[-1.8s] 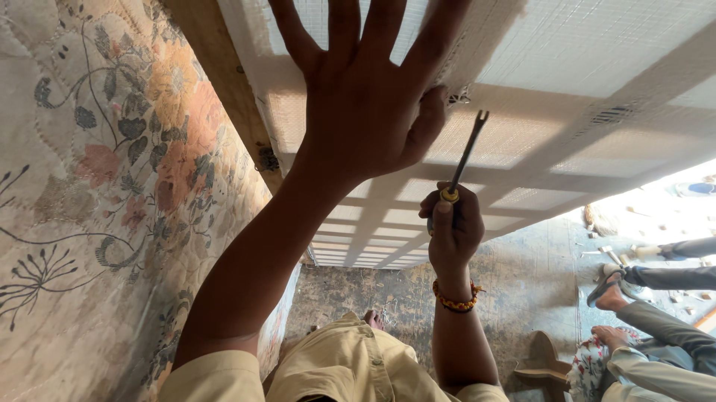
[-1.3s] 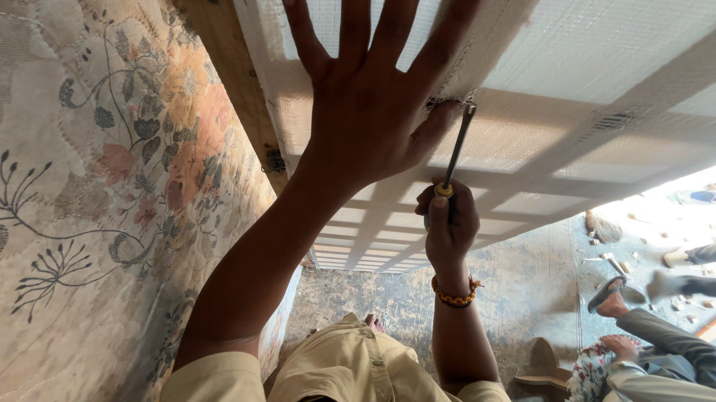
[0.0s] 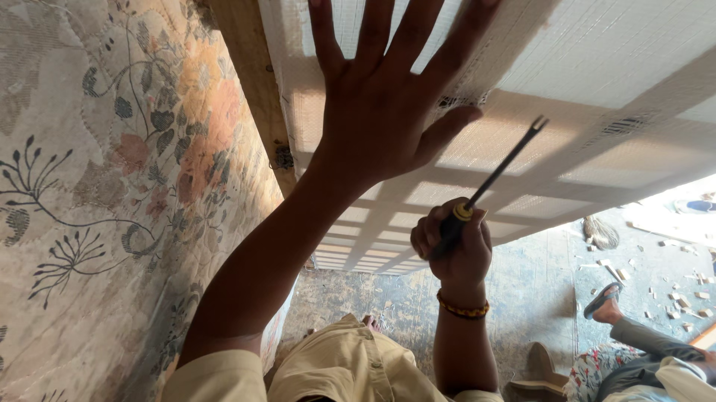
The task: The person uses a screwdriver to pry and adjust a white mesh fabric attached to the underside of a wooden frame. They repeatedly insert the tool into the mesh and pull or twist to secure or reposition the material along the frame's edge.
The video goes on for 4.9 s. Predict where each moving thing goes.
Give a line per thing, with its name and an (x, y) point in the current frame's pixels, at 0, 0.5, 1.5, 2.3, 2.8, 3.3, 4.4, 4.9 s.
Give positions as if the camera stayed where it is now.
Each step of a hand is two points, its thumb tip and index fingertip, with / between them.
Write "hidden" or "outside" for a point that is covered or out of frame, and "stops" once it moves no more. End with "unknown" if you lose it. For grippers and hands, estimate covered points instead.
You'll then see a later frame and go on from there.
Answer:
black and yellow forked screwdriver: (481, 192) (474, 168) (563, 220) (582, 242) (495, 195) (470, 183) (421, 352) (398, 400)
wooden frame covered in white mesh: (451, 145) (451, 145) (447, 148) (447, 149) (455, 145) (443, 150) (383, 189) (383, 189)
left hand: (461, 114)/(486, 11) (457, 111)/(481, 17) (333, 25)/outside (300, 7)/outside (425, 145)/(417, 91) (327, 126)/(260, 90) (392, 244)/(391, 225) (328, 362)/(314, 363)
right hand: (483, 209)/(444, 212) (463, 193)/(467, 185) (556, 192)/(583, 174) (564, 221)/(577, 207) (460, 201)/(463, 198) (438, 197)/(444, 194) (415, 358)/(421, 362) outside

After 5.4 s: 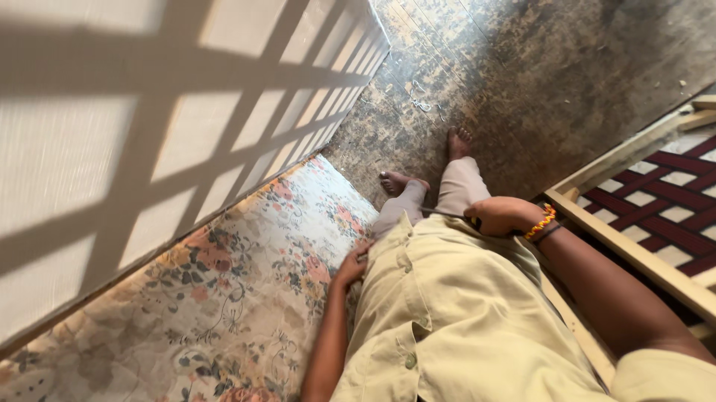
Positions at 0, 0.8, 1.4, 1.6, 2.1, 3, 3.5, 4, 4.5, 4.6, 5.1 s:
black and yellow forked screwdriver: (461, 217) (473, 148) outside outside outside (315, 71) (306, 77) (332, 90) (329, 96) stops
left hand: (378, 249)/(377, 242) (358, 229)/(343, 213) (280, 131)/(262, 115) (268, 107)/(244, 101) (263, 72)/(258, 47) (270, 81)/(236, 65) (269, 82)/(242, 66) (265, 81)/(254, 65) (270, 82)/(250, 62) (268, 83)/(251, 63) (260, 81)/(240, 65)
right hand: (488, 226)/(466, 219) (477, 158)/(475, 159) (350, 10)/outside outside outside (315, 86)/(301, 64) (307, 89)/(293, 78) (339, 99)/(318, 92) (335, 113)/(311, 92) (336, 115)/(313, 92) (331, 112)/(308, 92)

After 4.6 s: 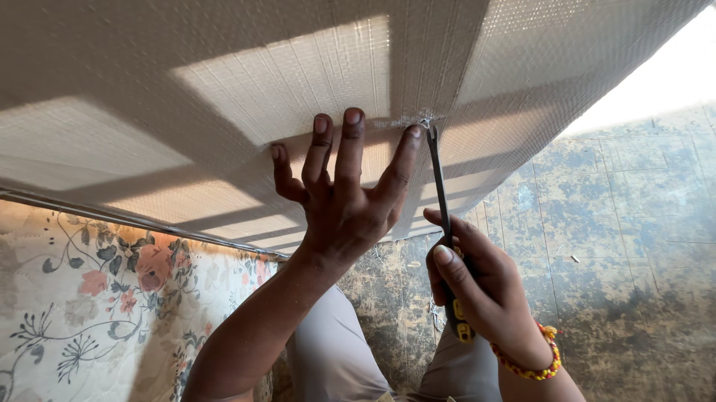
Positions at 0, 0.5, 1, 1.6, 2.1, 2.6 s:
black and yellow forked screwdriver: (446, 229) (441, 223) (434, 229) (429, 208) (398, 208) (391, 204)
left hand: (393, 165)/(408, 134) (391, 156)/(399, 126) (411, 111)/(404, 92) (381, 121)/(390, 97) (398, 144)/(363, 95) (399, 155)/(357, 93)
right hand: (439, 252)/(429, 209) (436, 245)/(422, 205) (432, 250)/(418, 210) (420, 230)/(428, 186) (390, 230)/(388, 203) (381, 248)/(395, 201)

